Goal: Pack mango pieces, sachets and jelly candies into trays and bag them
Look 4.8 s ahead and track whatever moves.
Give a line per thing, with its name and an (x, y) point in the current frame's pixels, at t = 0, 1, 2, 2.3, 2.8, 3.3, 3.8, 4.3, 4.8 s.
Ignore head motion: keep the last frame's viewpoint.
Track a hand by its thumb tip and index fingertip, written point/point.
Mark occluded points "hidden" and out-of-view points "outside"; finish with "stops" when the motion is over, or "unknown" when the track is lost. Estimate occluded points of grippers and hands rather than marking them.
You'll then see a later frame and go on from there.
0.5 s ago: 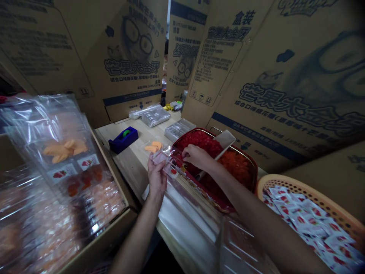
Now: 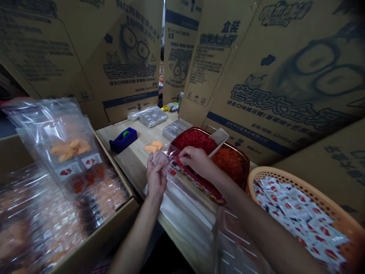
clear compartment tray: (164, 158) outside outside outside outside (212, 261) (192, 244) (188, 244) (187, 244)
stack of clear plastic lids: (238, 241) (238, 241) (238, 241) (238, 241) (238, 241) (238, 241) (238, 241) (238, 264) outside
white strawberry sachet: hidden hidden (242, 273) (239, 273) (234, 268) (204, 254) (184, 242) (180, 241) (179, 239)
white strawberry sachet: hidden hidden hidden hidden (272, 268) (225, 252) (202, 236) (198, 234) (197, 235)
red jelly candies: (178, 163) outside outside outside outside outside outside outside outside
left hand: (164, 162)/(153, 153) (221, 264)/(220, 226) outside/(232, 238) outside/(229, 238) outside/(224, 232) (202, 272)/(197, 220) (181, 255)/(178, 211) (179, 255)/(174, 209) (177, 253)/(175, 210)
right hand: (180, 159)/(178, 161) (283, 236)/(279, 228) (291, 232)/(286, 223) (287, 238)/(286, 235) outside (244, 225)/(235, 212) (231, 217)/(227, 206) (232, 218)/(225, 205) (243, 226)/(236, 214)

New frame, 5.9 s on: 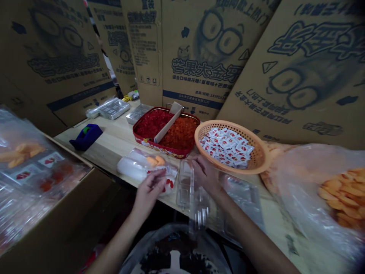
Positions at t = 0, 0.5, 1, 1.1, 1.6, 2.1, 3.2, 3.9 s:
stack of clear plastic lids: (193, 190) (198, 199) (197, 215) (197, 218) stops
left hand: (167, 184)/(165, 171) (194, 193)/(188, 184) (193, 205)/(189, 198) (193, 208)/(189, 201) (189, 205)/(190, 201) (194, 211)/(193, 203) (190, 208)/(193, 206) (193, 211)/(193, 207)
right hand: (193, 163)/(191, 165) (193, 163)/(192, 165) (199, 176)/(193, 169) (199, 179)/(194, 172) (199, 182)/(194, 174) stops

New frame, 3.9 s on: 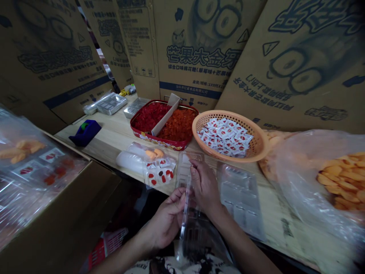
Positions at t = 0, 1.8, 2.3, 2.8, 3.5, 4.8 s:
clear compartment tray: (159, 167) (158, 167) (158, 166) (166, 172) (190, 170) (203, 117)
stack of clear plastic lids: (191, 205) (196, 181) stops
clear plastic lid: (184, 205) (158, 166) (159, 166) (168, 172) (190, 171) (200, 119)
clear plastic sleeve bag: hidden hidden hidden hidden (146, 162) (164, 161)
white strawberry sachet: (151, 166) hidden hidden (157, 168) (183, 160) (198, 105)
white strawberry sachet: (163, 163) (163, 162) (163, 160) (175, 168) (200, 167) (209, 123)
red jelly candies: (169, 174) (170, 173) (172, 174) (179, 192) (196, 192) (186, 137)
left hand: (187, 197)/(188, 193) (152, 166)/(145, 152) (146, 162)/(137, 154) (158, 166)/(158, 153) (159, 155)/(160, 152) (164, 162)/(158, 163)
right hand: (193, 170)/(189, 162) (161, 159)/(162, 159) (162, 157)/(162, 151) (175, 160)/(171, 159) (202, 158)/(195, 153) (216, 118)/(217, 110)

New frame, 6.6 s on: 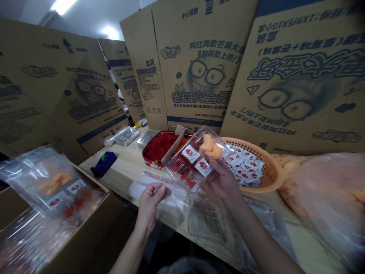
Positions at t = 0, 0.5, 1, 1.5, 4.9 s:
clear compartment tray: (263, 232) (263, 232) (263, 232) (263, 232) (271, 246)
red jelly candies: (192, 181) (190, 179) (185, 175) (191, 183) hidden
left hand: (164, 187)/(163, 187) (161, 179)/(164, 179) (170, 185)/(171, 184) (165, 185)/(166, 185) (176, 200)/(177, 194)
right hand: (210, 160)/(211, 151) (211, 160)/(210, 153) (208, 161)/(209, 153) (210, 164)/(211, 155) (260, 203)/(254, 202)

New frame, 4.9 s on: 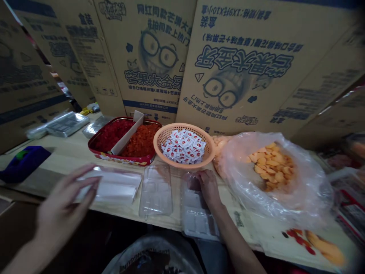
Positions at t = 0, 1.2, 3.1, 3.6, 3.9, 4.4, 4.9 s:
clear compartment tray: (201, 205) (217, 196) hidden (213, 193) (216, 195) (222, 200) (191, 189)
orange mango pieces: hidden hidden hidden (210, 189) (211, 188) (212, 186) (190, 170)
large plastic bag of mango pieces: (271, 172) (271, 172) hidden (269, 167) (264, 167) (258, 167) (258, 167)
left hand: (112, 190)/(114, 183) (217, 199)/(212, 190) unknown
right hand: (199, 175)/(195, 175) (268, 162)/(264, 163) unknown

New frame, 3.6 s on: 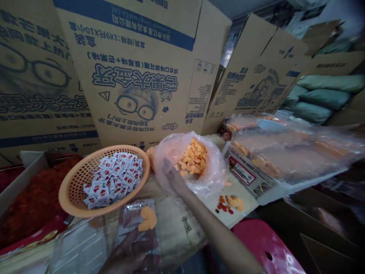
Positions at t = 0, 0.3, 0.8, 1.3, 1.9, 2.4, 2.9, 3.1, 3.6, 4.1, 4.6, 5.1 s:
clear compartment tray: (137, 236) (137, 240) (139, 249) (100, 264) outside outside outside outside outside outside outside outside
orange mango pieces: (147, 218) (145, 219) (142, 219) (101, 223) (33, 257) outside outside outside outside outside outside outside

